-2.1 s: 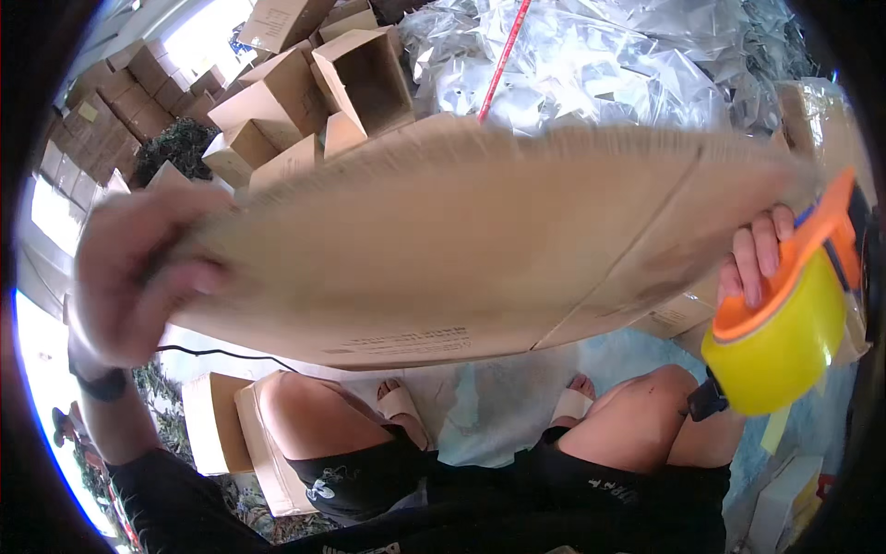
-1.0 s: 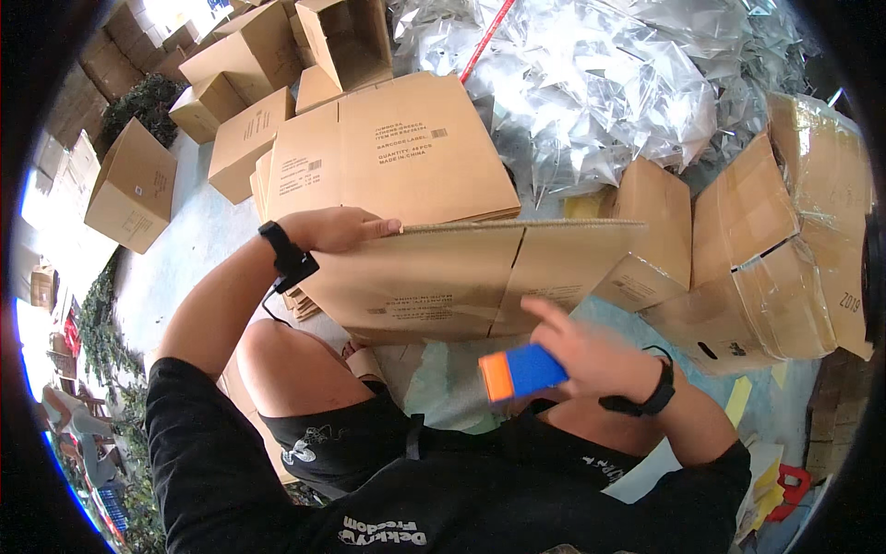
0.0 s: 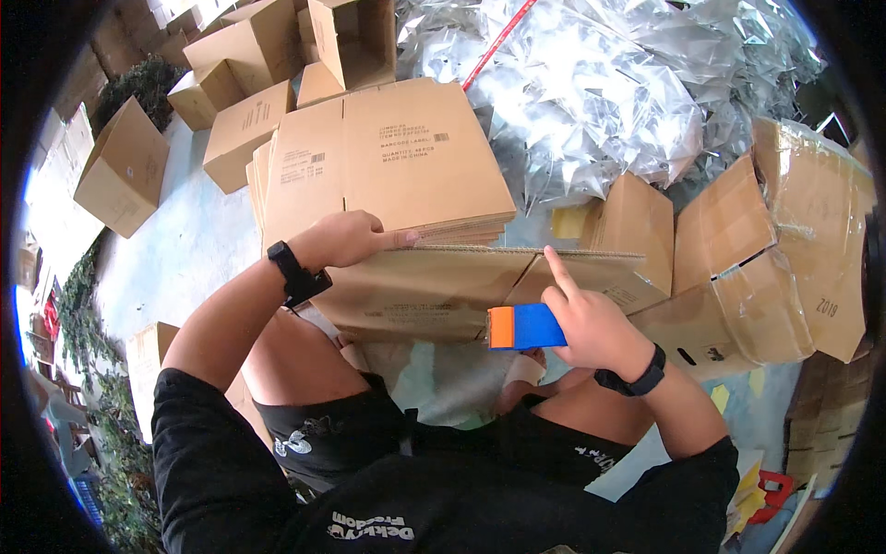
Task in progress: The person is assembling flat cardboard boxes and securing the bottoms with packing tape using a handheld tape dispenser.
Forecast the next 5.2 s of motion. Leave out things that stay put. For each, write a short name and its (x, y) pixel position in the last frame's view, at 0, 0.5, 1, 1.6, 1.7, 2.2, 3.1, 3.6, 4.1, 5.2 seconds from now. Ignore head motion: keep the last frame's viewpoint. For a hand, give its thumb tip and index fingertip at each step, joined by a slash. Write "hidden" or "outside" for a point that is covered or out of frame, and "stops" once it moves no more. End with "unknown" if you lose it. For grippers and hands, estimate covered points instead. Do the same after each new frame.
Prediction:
brown cardboard box: (457, 291) (454, 295) (447, 270) (465, 293) (469, 297) (459, 291) (460, 291) (465, 290) (456, 297) (430, 295)
blue and orange tape dispenser: (529, 327) (524, 345) (583, 361) (627, 290) (615, 272) (522, 343) (541, 275) (582, 253) (552, 309) (465, 279)
left hand: (412, 237)/(370, 243) (373, 259)/(352, 247) (312, 256)/(289, 291) (345, 302)/(311, 344) (350, 304)/(315, 346) (368, 267)/(335, 319) (375, 402)/(371, 368) (397, 339)/(337, 260) (375, 267)/(364, 273) (389, 274)/(356, 251)
right hand: (558, 336)/(556, 309) (547, 351)/(544, 322) (603, 371)/(605, 336) (647, 298)/(632, 275) (631, 275)/(613, 261) (531, 341)/(520, 328) (560, 280)/(553, 248) (604, 250)/(583, 227) (568, 305)/(548, 292) (483, 303)/(456, 246)

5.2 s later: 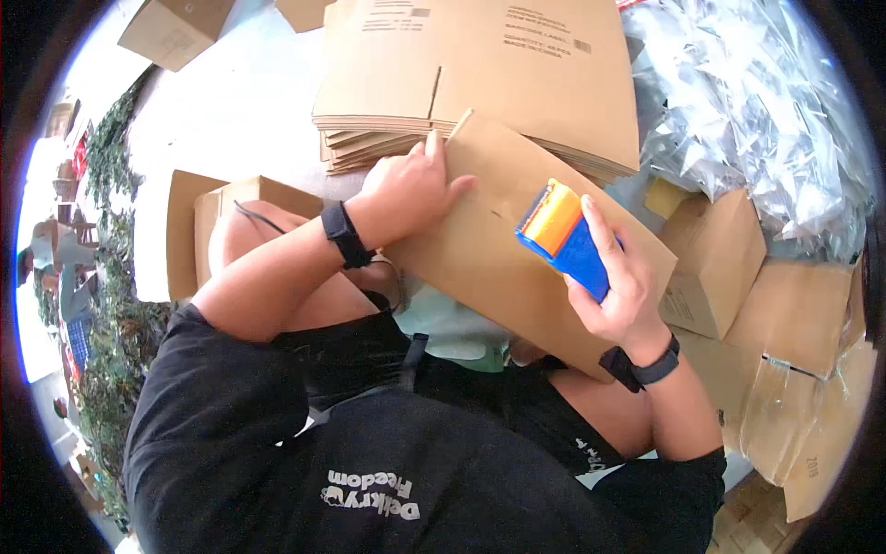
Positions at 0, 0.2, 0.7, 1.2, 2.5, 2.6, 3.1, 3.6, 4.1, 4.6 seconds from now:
brown cardboard box: (519, 242) (508, 259) (508, 259) (508, 259) (559, 249) (556, 251) (555, 254) (552, 249) (579, 246) (633, 262)
blue and orange tape dispenser: (568, 240) (565, 246) (538, 241) (525, 232) (689, 342) (688, 351) (673, 337) (660, 315) (664, 324) (739, 268)
left hand: (468, 179)/(435, 136) (496, 185)/(479, 147) (479, 169)/(484, 185) (367, 132)/(373, 147) (430, 142)/(429, 165) (427, 140)/(423, 163) (427, 137)/(421, 159) (451, 152)/(434, 183) (503, 156)/(477, 191) (544, 275)/(520, 268)
right hand: (573, 273)/(580, 197) (575, 280)/(579, 212) (578, 291)/(550, 231) (561, 265)/(527, 218) (703, 367)/(694, 325) (702, 377)/(694, 338) (686, 358)/(676, 328) (664, 331)/(652, 306) (660, 302)/(657, 293) (734, 285)/(757, 244)

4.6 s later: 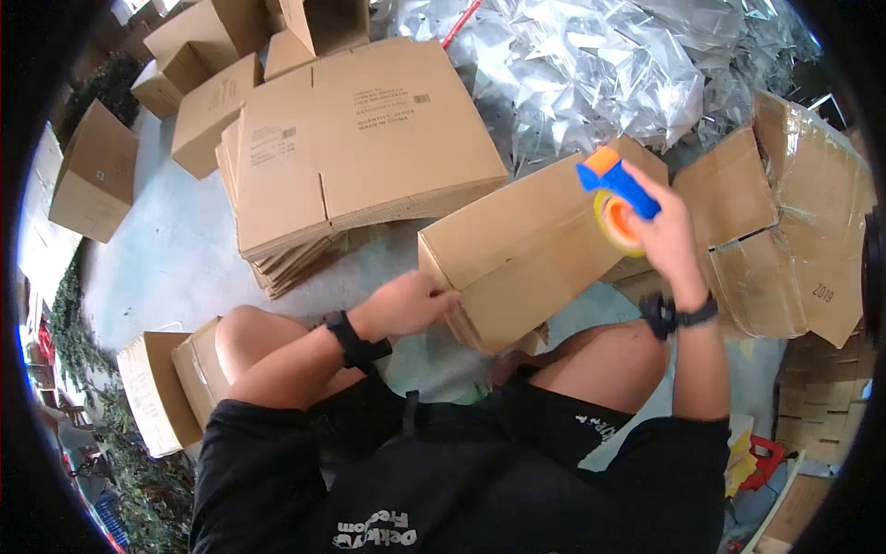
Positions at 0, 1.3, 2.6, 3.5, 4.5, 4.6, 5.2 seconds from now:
brown cardboard box: (533, 249) (521, 254) (510, 231) (499, 233) (591, 224) (585, 214) (572, 286)
blue and orange tape dispenser: (619, 198) (537, 410) (451, 342) (635, 216) (645, 456) (632, 461) (462, 438)
left hand: (462, 298)/(447, 303) (404, 198)/(404, 205) (444, 279)/(409, 239) (405, 269)/(399, 215) (461, 52)/(454, 29) (493, 41)/(483, 23) (563, 392)/(597, 268)
right hand: (623, 214)/(623, 169) (542, 451)/(541, 399) (458, 351)/(458, 335) (649, 216)/(634, 209) (652, 410)/(610, 395) (638, 427)/(590, 409) (497, 465)/(470, 413)

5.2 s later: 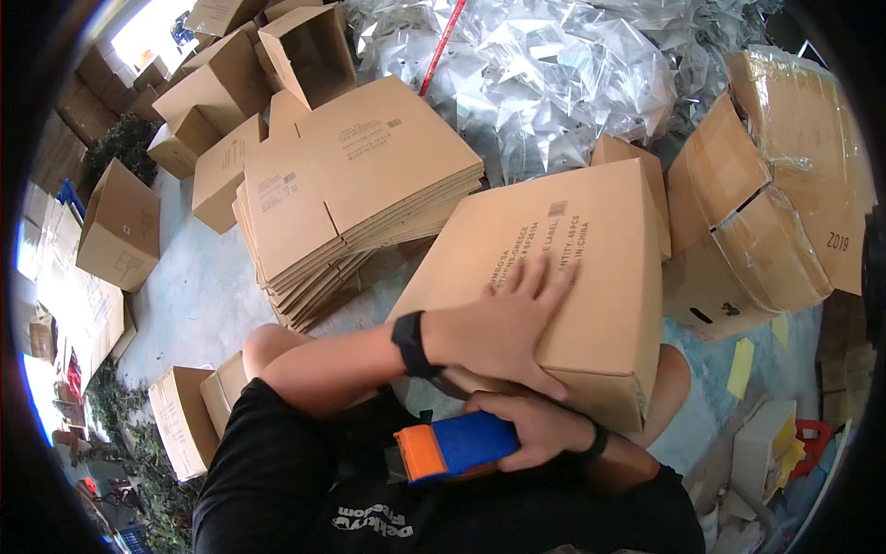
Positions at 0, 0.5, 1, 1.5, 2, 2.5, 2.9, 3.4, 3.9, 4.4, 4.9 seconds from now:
brown cardboard box: (547, 284) (561, 288) (571, 297) (491, 285) (489, 277) (472, 264) stops
blue and orange tape dispenser: (457, 446) (711, 343) (636, 351) (510, 361) (528, 339) (536, 408) (533, 439) (511, 422) (453, 413) (451, 406) (447, 400)
left hand: (554, 393)/(571, 262) (476, 285)/(450, 276) (505, 326)/(505, 285) (441, 355)/(407, 347) (437, 358)/(409, 322) (459, 404)/(424, 395) (488, 406)/(498, 412) (398, 296)/(403, 305) (346, 198)/(348, 200) (373, 217)/(370, 224) (394, 212)/(388, 226)
right hand: (494, 473)/(465, 422) (730, 364)/(720, 342) (662, 355)/(653, 343) (524, 365)/(524, 345) (546, 354)/(552, 320) (552, 439)/(542, 392) (547, 466)/(534, 428) (520, 465)/(518, 409) (454, 466)/(459, 392) (458, 447)/(459, 382) (446, 392)/(456, 362)

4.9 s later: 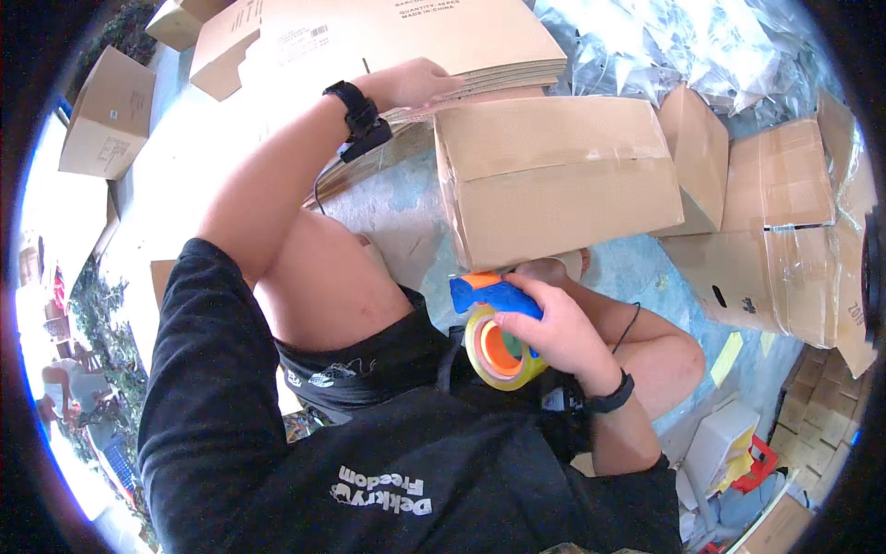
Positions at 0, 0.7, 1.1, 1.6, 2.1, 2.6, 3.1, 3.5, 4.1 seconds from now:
brown cardboard box: (556, 177) (561, 152) (571, 167) (568, 153) stops
blue and orange tape dispenser: (498, 330) (517, 287) (524, 256) (585, 149) (614, 150) (605, 164) (613, 150) stops
strip of clear tape: hidden hidden hidden hidden (514, 129) (508, 118) (564, 120) (569, 134) (575, 119)
left hand: (458, 86)/(442, 101) (484, 182)/(445, 140) (482, 177)/(473, 162) (528, 129)/(537, 155) (425, 80)/(446, 93) (465, 90)/(488, 90) (514, 169)/(539, 149) (508, 195)/(528, 168) (500, 238)/(532, 95)
right hand: (499, 319)/(507, 280) (483, 281)/(510, 267) (561, 293)/(541, 260) (622, 217)/(584, 129) (655, 208)/(618, 148) (613, 169)/(580, 148) (620, 69)/(563, 106) (626, 91)/(608, 114) (622, 93)/(619, 111)

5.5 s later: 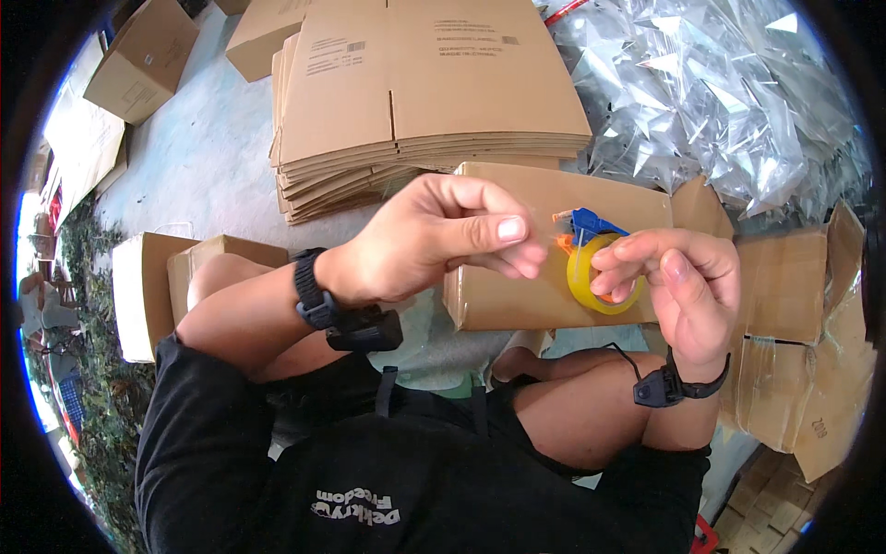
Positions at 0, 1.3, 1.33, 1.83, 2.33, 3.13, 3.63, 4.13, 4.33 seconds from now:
left hand: (508, 214)/(525, 232) outside outside outside outside/(749, 393) unknown
right hand: (677, 252)/(616, 252) outside/(686, 539) outside/(686, 539) outside (776, 430)/(763, 443) (682, 548)/(684, 536) unknown

